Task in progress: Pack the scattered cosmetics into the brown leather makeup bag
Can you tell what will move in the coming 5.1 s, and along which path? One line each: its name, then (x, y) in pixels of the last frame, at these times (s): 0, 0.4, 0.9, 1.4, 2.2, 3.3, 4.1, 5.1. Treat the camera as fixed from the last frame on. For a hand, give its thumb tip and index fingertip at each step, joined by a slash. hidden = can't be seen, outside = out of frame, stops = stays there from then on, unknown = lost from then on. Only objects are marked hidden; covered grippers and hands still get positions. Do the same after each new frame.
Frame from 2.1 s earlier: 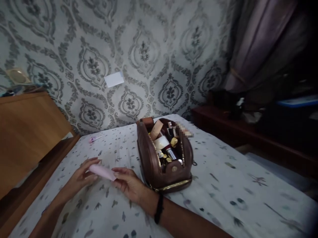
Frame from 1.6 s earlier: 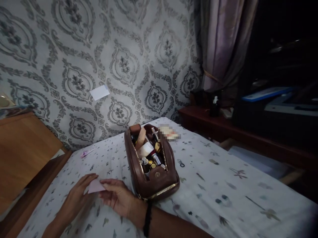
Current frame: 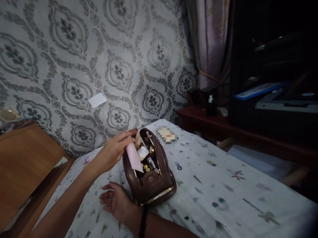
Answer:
pale pink tube with silver cap: (133, 155) (145, 156) (149, 156) (141, 140) (148, 153) (147, 152) (147, 153) (149, 153)
left hand: (127, 146)/(137, 141) (134, 142)/(147, 141) (138, 142)/(151, 140) (144, 143)/(138, 135) (152, 146)/(150, 148) (153, 159)/(148, 149) (144, 146)/(143, 145) (139, 145)/(148, 140)

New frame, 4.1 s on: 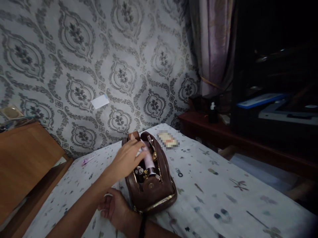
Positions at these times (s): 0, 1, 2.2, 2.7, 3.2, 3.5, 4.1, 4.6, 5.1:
left hand: (146, 150)/(144, 149) (140, 149)/(149, 144) (147, 135)/(146, 142) (136, 133)/(134, 138) (134, 137)/(134, 143) (130, 142)/(129, 144) unknown

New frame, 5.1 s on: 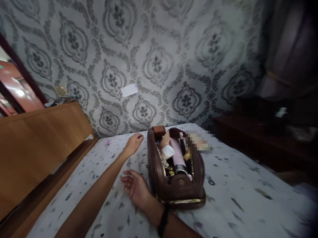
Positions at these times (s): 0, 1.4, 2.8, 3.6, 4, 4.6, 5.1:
small white and pink printed tube: (111, 142) (111, 142) hidden (109, 145) (107, 151) (113, 163) (114, 166)
right hand: (127, 169)/(125, 173) (129, 170)/(125, 174) (127, 168)/(126, 172) (126, 168)/(124, 172) (125, 169)/(124, 171) (125, 170)/(127, 170) (124, 172)/(129, 169)

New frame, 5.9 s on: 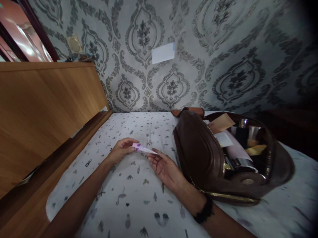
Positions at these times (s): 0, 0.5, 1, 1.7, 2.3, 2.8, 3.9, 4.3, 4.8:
left hand: (136, 148)/(138, 142) (135, 145)/(137, 141) (134, 141)/(132, 152) (138, 148)/(138, 148) (138, 152)/(139, 145) (137, 148)/(138, 145) (136, 148)/(137, 143) (136, 149)/(137, 144) (134, 144)/(135, 142)
right hand: (154, 151)/(154, 149) (150, 155)/(152, 152) (151, 160)/(150, 154) (152, 155)/(151, 150) (152, 155)/(153, 151) (153, 158)/(152, 156) (153, 153)/(154, 149) (154, 152)/(153, 149) (149, 159)/(150, 147)

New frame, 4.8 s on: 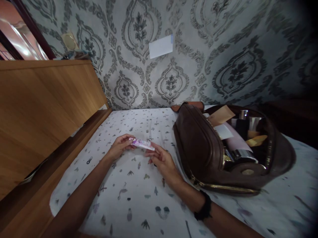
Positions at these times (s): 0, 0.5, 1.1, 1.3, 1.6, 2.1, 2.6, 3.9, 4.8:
small white and pink printed tube: (143, 144) (143, 146) (144, 150) (144, 151) (144, 151) (145, 151) (145, 150) (142, 149) (153, 139)
left hand: (134, 140)/(135, 139) (134, 141)/(136, 139) (134, 143)/(137, 138) (133, 140)/(137, 140) (135, 141)/(137, 144) (135, 140)/(138, 145) (134, 142)/(137, 139) (137, 138)/(137, 136) (163, 144)/(158, 144)
right hand: (149, 154)/(150, 143) (150, 151)/(149, 149) (153, 148)/(154, 155) (152, 149)/(153, 155) (153, 148)/(153, 155) (153, 149)/(154, 155) (154, 148)/(155, 153) (148, 153)/(150, 158) (153, 147)/(153, 151)

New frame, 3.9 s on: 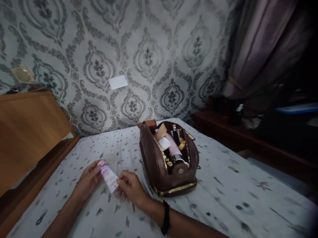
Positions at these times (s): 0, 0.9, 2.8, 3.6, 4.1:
small white and pink printed tube: (108, 176) (117, 162) (159, 125) (167, 122) (165, 124)
left hand: (102, 164)/(104, 162) (125, 165)/(122, 165) (162, 127)/(158, 116) (163, 122)/(166, 121) (161, 124)/(164, 123)
right hand: (113, 178)/(118, 183) (118, 170)/(121, 174) (114, 179)/(117, 184) (119, 183)/(119, 182) (117, 182)/(117, 181)

